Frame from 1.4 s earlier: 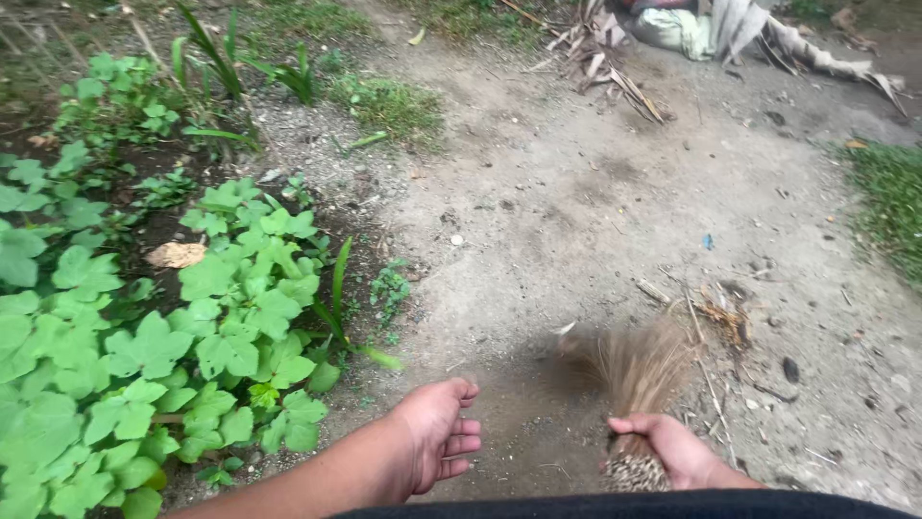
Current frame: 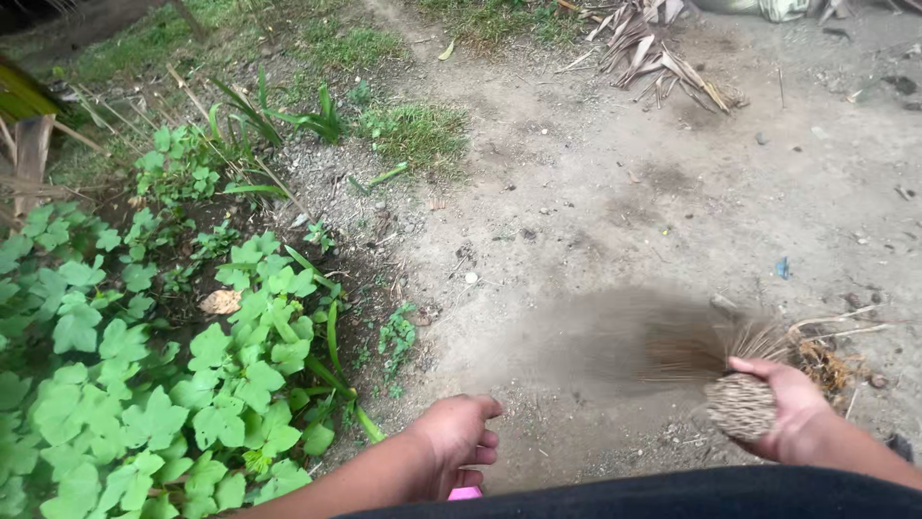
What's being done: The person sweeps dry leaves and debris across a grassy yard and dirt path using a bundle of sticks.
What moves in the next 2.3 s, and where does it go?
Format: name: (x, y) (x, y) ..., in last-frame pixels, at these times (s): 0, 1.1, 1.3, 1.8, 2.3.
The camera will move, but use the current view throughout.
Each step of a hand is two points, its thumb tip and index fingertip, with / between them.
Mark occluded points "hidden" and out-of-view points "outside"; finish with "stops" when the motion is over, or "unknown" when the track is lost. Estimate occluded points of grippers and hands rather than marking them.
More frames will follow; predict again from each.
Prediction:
stick broom: (716, 378) (356, 218) (428, 188) (477, 119) (464, 88)
left hand: (498, 409)/(495, 425) (352, 213)/(358, 232) (360, 190)/(369, 212) (432, 107)/(441, 127) (417, 98)/(417, 121)
right hand: (741, 364)/(729, 373) (366, 204)/(363, 223) (433, 178)/(434, 188) (493, 103)/(489, 122) (461, 83)/(456, 97)

